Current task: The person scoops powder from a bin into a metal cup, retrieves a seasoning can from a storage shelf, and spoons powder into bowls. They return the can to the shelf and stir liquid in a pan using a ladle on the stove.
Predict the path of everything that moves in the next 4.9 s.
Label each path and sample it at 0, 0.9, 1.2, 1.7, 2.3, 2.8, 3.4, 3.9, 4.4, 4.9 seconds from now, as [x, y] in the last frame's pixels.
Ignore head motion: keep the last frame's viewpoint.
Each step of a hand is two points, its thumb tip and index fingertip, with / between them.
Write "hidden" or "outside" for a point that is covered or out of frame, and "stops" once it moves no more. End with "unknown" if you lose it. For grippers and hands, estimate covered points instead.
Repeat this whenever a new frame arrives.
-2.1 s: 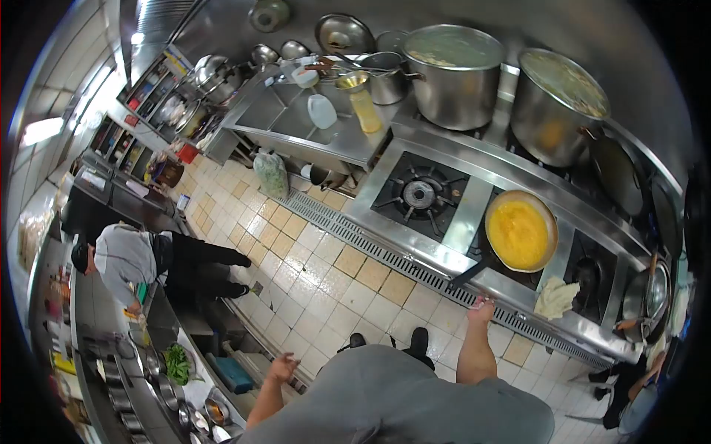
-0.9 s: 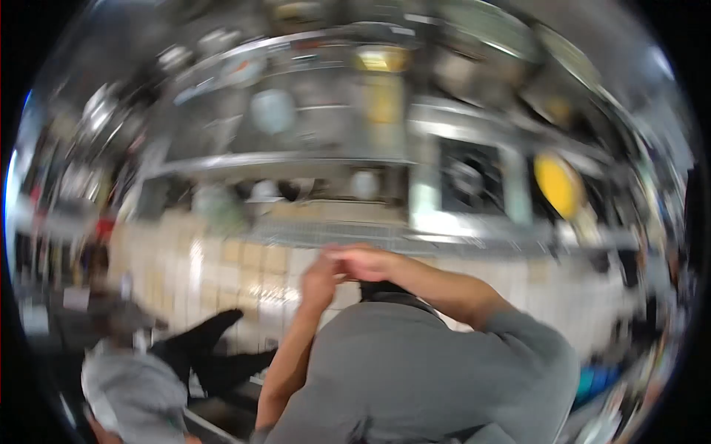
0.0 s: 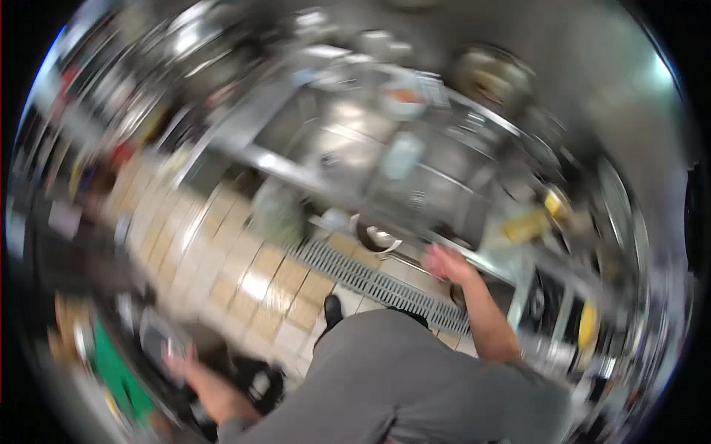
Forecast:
frying pan with black handle: [588, 326] [588, 326] [588, 326] [588, 326] [588, 326] [588, 326] [587, 326] [583, 334] [566, 347] [536, 339]
long steel ladle with wooden handle: hidden [532, 188] [544, 275] [559, 392] [583, 384] [581, 354] [595, 365] [593, 358] [573, 373] [574, 366]
translucent yellow squeeze bottle: [524, 226] [524, 226] [524, 226] [526, 228] [528, 246] stops
metal funnel: [555, 204] [555, 204] [555, 204] [552, 205] [557, 229] [565, 235] stops
left hand: [177, 339]/[180, 331] [305, 321]/[299, 321] [417, 295]/[415, 283] [540, 229]/[534, 207] [537, 245]/[533, 229] [547, 329]/[543, 326] [581, 363]/[578, 362] [575, 372]/[571, 373] [561, 391]/[557, 393] [539, 389]/[535, 392]
right hand: [440, 244]/[431, 248] [510, 262]/[510, 258] [525, 360]/[527, 349] [529, 433]/[531, 425] [576, 401]/[577, 397] [588, 368]/[586, 368] [599, 383]/[598, 381] [598, 384]/[602, 374] [589, 386]/[588, 387] [598, 383]/[596, 384]

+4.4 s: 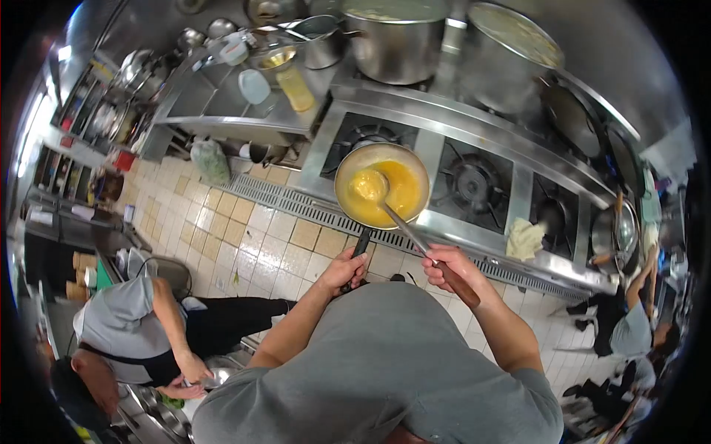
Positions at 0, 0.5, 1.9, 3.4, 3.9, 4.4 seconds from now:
frying pan with black handle: [382, 186] [280, 160] [210, 74] [224, 40] [218, 41] [227, 43]
long steel ladle with wooden handle: [405, 229] [291, 172] [255, 46] [260, 51] [261, 51] [258, 35]
left hand: [367, 253]/[362, 258] [276, 219]/[275, 224] [193, 112]/[196, 113] [196, 79]/[198, 80] [194, 79]/[196, 81] [193, 88]/[198, 87]
right hand: [428, 249]/[428, 253] [314, 186]/[317, 190] [260, 46]/[258, 52] [250, 78]/[266, 64] [252, 82]/[268, 66] [247, 85]/[261, 61]

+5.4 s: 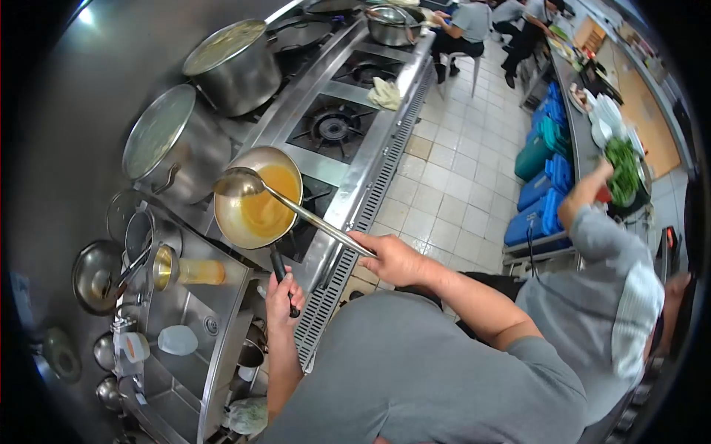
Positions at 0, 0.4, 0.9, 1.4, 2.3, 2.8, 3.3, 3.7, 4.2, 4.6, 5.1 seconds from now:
frying pan with black handle: [259, 198] [276, 205] stops
long steel ladle with wooden handle: [313, 220] [355, 202] [332, 210] [382, 179] [607, 236] [607, 245] [610, 249] [613, 247] [544, 162] [352, 200] [322, 211]
left hand: [288, 272]/[287, 266] [310, 259]/[308, 256] [313, 253]/[312, 252] [341, 241]/[326, 234] [401, 212]/[397, 209] [405, 237]/[402, 236] [446, 224]/[443, 220] [423, 240]/[420, 239] [405, 263]/[395, 262] [320, 288]/[329, 284] [312, 267]/[326, 257]
right hand: [360, 261]/[347, 234] [394, 242]/[379, 222] [355, 227]/[346, 214] [405, 197]/[393, 192] [597, 246]/[602, 242] [601, 259]/[605, 255] [603, 265]/[607, 261] [610, 263]/[609, 259] [567, 202]/[556, 190] [388, 213]/[374, 202] [353, 224]/[342, 211]

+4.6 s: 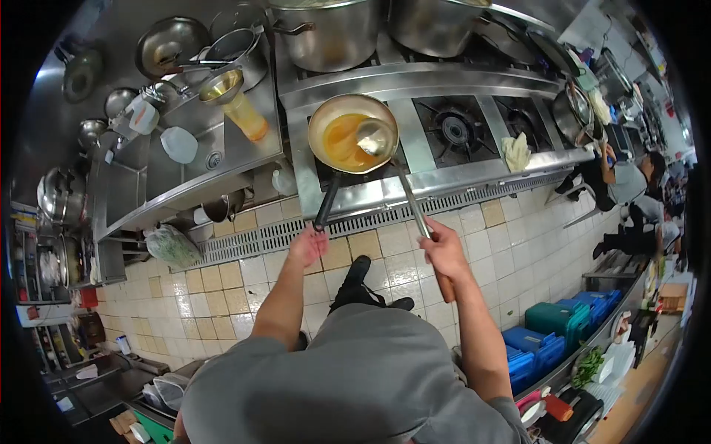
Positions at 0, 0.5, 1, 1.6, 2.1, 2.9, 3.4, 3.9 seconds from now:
long steel ladle with wooden handle: [410, 198] [380, 177] [374, 178] [373, 175] [362, 171] [371, 174] [395, 171] [380, 168]
left hand: [314, 224]/[323, 230] [326, 205]/[343, 210] [376, 240]/[378, 243] [325, 200]/[340, 207] [340, 193]/[350, 202] stops
right hand: [423, 238]/[423, 218] [390, 214]/[395, 195] [381, 210]/[382, 197] [377, 205]/[376, 194] [369, 194]/[366, 190] [374, 200]/[378, 191] [398, 204]/[404, 185] [385, 192]/[388, 178]

